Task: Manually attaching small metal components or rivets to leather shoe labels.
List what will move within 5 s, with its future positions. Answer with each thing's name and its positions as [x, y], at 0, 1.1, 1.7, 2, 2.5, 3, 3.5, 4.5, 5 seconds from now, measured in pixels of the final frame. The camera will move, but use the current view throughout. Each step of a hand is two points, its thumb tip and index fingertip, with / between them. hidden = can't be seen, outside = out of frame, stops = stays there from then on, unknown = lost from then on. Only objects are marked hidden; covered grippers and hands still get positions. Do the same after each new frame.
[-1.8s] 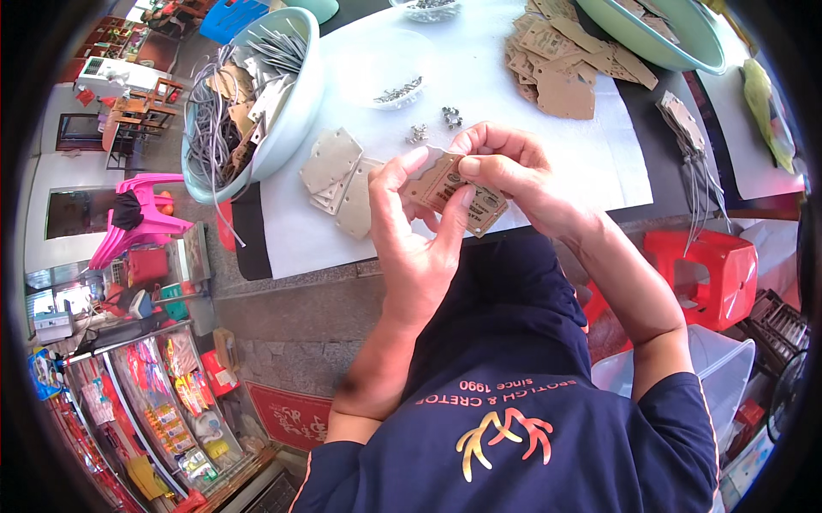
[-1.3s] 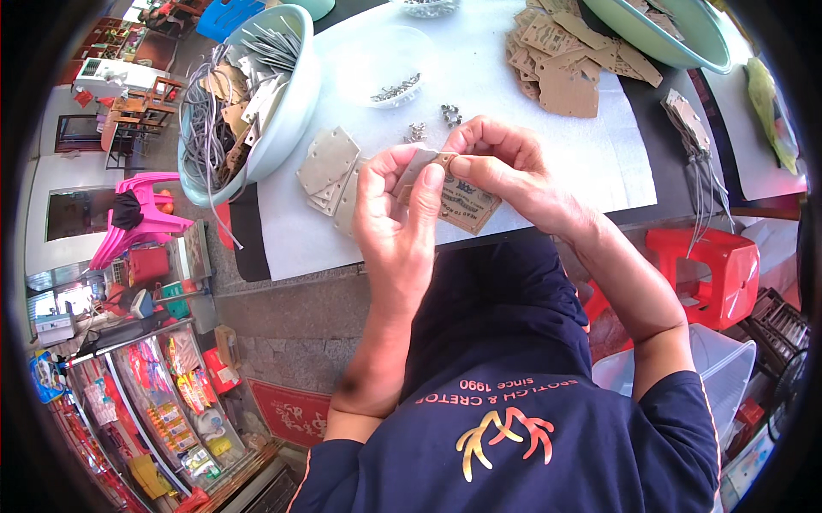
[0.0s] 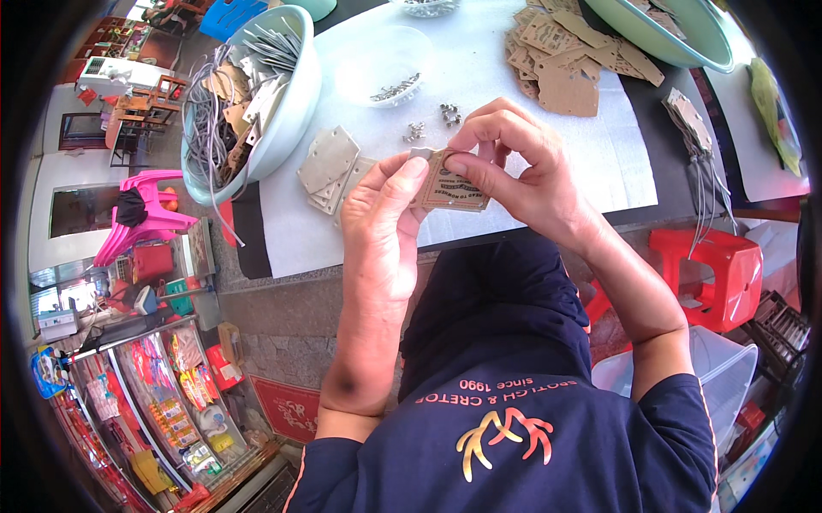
left hand: [410, 162]/[423, 149] [395, 159]/[418, 148] [401, 164]/[412, 151] [402, 174]/[423, 156] [404, 172]/[427, 155] [399, 169]/[424, 155] [402, 164]/[426, 152] [414, 172]/[436, 158] [419, 166]/[445, 159]
right hand: [458, 169]/[458, 150] [466, 167]/[478, 151] [471, 180]/[485, 162] [474, 188]/[492, 171] [472, 177]/[492, 161] [468, 170]/[488, 154] [470, 171]/[490, 149] [480, 182]/[498, 162] [485, 184]/[502, 168]

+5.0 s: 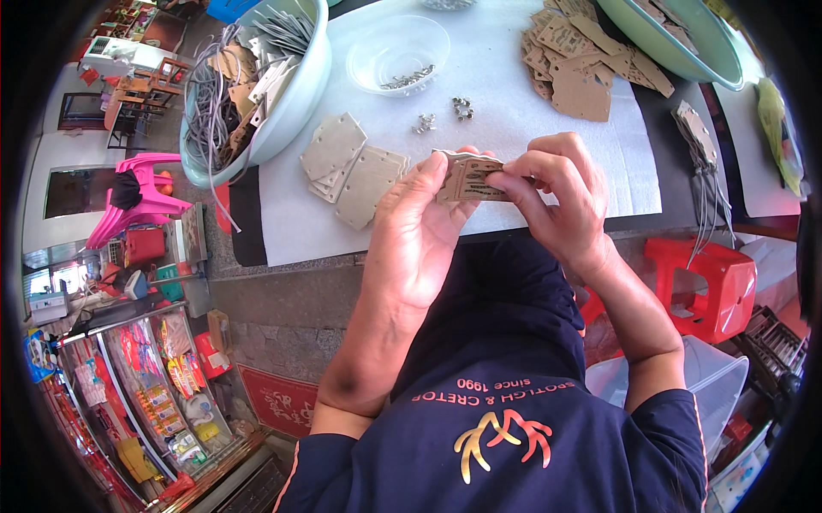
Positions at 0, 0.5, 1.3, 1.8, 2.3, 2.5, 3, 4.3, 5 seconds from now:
brown printed leather label with grey backing: [467, 177] [469, 175] [473, 175] [473, 182] [483, 194] [484, 195] [487, 195] [474, 196] [458, 185]
left hand: [430, 158]/[457, 153] [432, 161]/[455, 151] [439, 161]/[452, 150] [444, 161]/[464, 156] [460, 176]/[452, 153] [467, 189]/[453, 152] [474, 208]/[442, 133] [445, 170]/[455, 158] [412, 169]/[423, 159]
right hand: [496, 180]/[515, 165] [494, 178]/[508, 157] [493, 166]/[499, 150] [478, 175]/[474, 162] [483, 178]/[477, 176] [488, 177]/[478, 177] [488, 164]/[471, 172] [480, 166]/[472, 145] [506, 164]/[486, 164]

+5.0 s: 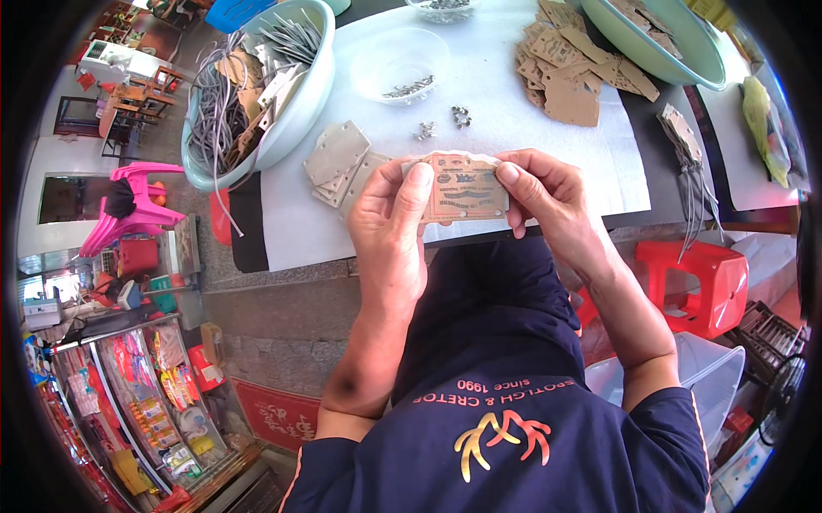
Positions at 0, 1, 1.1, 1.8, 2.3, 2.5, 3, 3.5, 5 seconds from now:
brown printed leather label with grey backing: [460, 187] [467, 204] [468, 204] [471, 218] [469, 217] [471, 216] [468, 207] [451, 199] [454, 193]
left hand: [417, 171]/[427, 162] [432, 183]/[439, 171] [435, 185]/[441, 173] [445, 206]/[446, 192] [443, 206]/[446, 191] [444, 204]/[447, 192] [440, 195]/[446, 184] [444, 190]/[438, 185] [455, 191]/[447, 182]
right hand: [505, 167]/[484, 168] [484, 174]/[471, 173] [483, 175]/[471, 174] [481, 159]/[481, 157] [473, 127]/[480, 123] [464, 124]/[466, 115] [486, 161]/[495, 153] [486, 180]/[489, 172] [476, 187]/[479, 182]

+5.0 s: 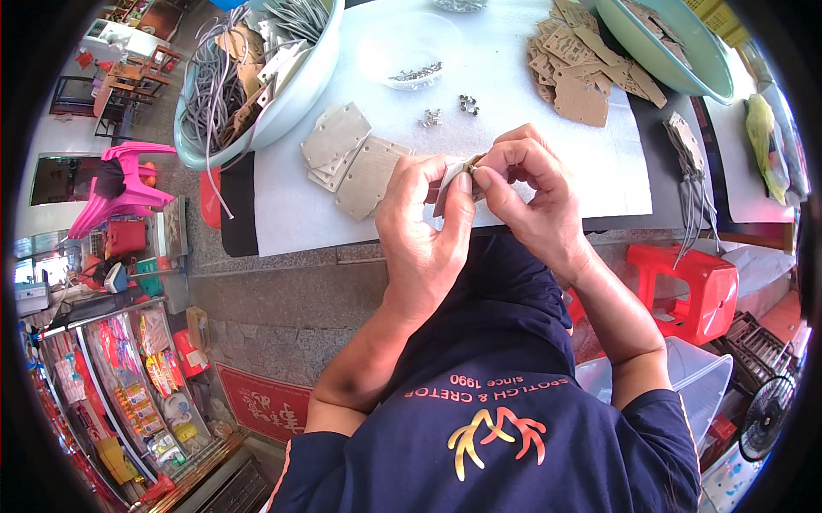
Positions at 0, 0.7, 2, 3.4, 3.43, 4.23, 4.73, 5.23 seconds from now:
brown printed leather label with grey backing: [460, 183] [456, 184] [479, 194] [430, 180] [429, 180] [390, 187] [368, 199] [371, 197]
small silver rivet: [473, 168] [471, 173] hidden [416, 147] [415, 147] [376, 154] [353, 169] [357, 165]
left hand: [461, 181]/[453, 171] [462, 181]/[452, 172] [475, 198]/[463, 188] [436, 173]/[445, 154] [434, 172]/[443, 154] [393, 185]/[403, 164] [372, 197]/[373, 171] [377, 195]/[377, 170]
right hand: [483, 178]/[486, 173] [482, 183]/[490, 174] [498, 196]/[499, 175] [473, 186]/[462, 186] [471, 186]/[462, 187] [430, 187]/[438, 203] [438, 118]/[441, 111] [426, 124]/[433, 117]

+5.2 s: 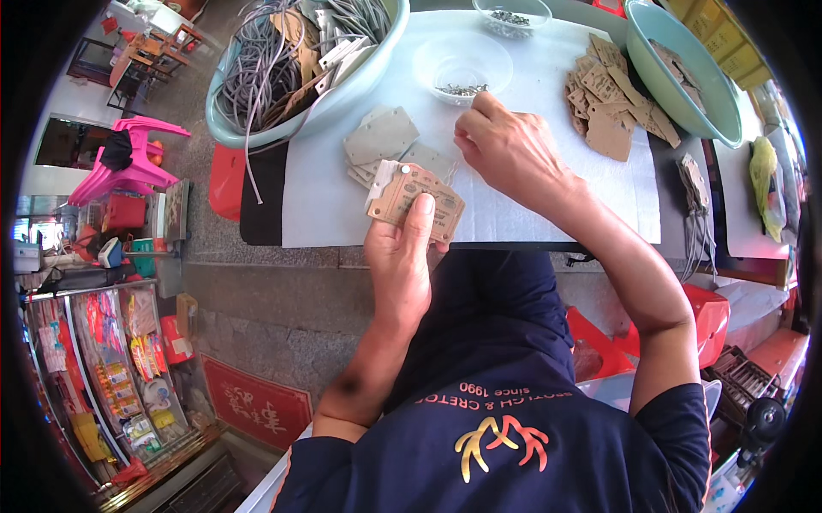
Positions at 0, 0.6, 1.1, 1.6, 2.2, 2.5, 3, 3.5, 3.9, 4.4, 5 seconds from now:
brown printed leather label with grey backing: [415, 201] [477, 194] [477, 186] [472, 186] [474, 184] [470, 177] [469, 180] [467, 181] [466, 189] [462, 189] [458, 186]
small silver rivet: [405, 168] [478, 160] [477, 153] [477, 154] [477, 148] [472, 144] [465, 148] [458, 145] [455, 156] [452, 161] [448, 155]
left hand: [423, 199]/[421, 175] [487, 195]/[487, 172] [490, 189]/[488, 161] [484, 189]/[479, 160] [485, 183]/[481, 157] [484, 178]/[479, 151] [479, 179]/[478, 154] [471, 176]/[478, 155] [469, 186]/[473, 163] [470, 192]/[472, 166] [466, 188]/[463, 161]
right hand: [468, 139]/[476, 133] [512, 173]/[503, 187] [523, 170]/[509, 184] [511, 182]/[499, 175] [511, 178]/[496, 174] [506, 173]/[493, 173] [505, 178]/[499, 169] [513, 196]/[502, 184] [513, 200]/[504, 190] [515, 192]/[504, 188] [518, 134]/[522, 132]

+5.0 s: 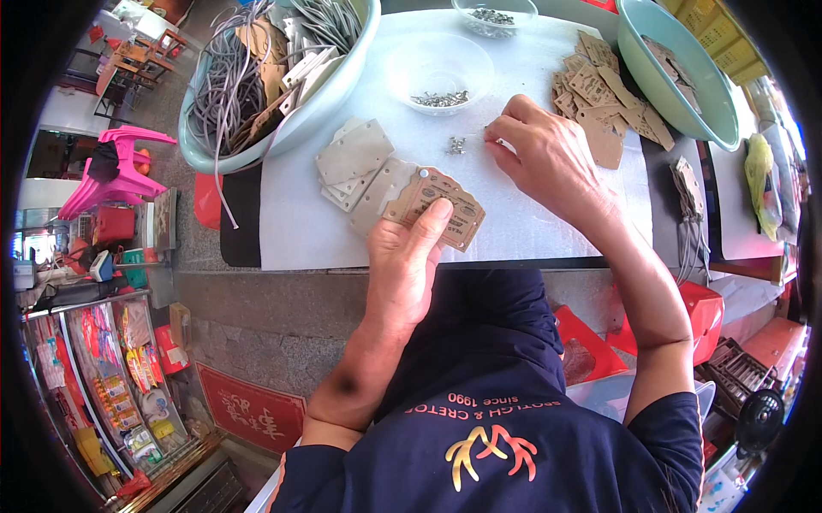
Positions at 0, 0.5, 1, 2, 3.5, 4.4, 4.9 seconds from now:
brown printed leather label with grey backing: [435, 206] [433, 207] [437, 205] [445, 209] [454, 214] [462, 216] [466, 216]
small silver rivet: [424, 173] [424, 173] [426, 170] [441, 178] [472, 193] [482, 195] [480, 196]
small silver rivet: hidden [488, 131] [512, 184] [509, 195] [489, 204] hidden hidden
left hand: [443, 209]/[441, 179] [441, 205]/[444, 179] [443, 202]/[443, 177] [458, 210]/[453, 181] [477, 217]/[477, 201] [489, 225]/[492, 200] [489, 226]/[491, 197]
right hand: [501, 145]/[505, 142] [500, 139]/[509, 137] [537, 181]/[534, 175] [518, 193]/[524, 184] [495, 209]/[495, 190] [503, 216]/[501, 204] [502, 215]/[499, 204]

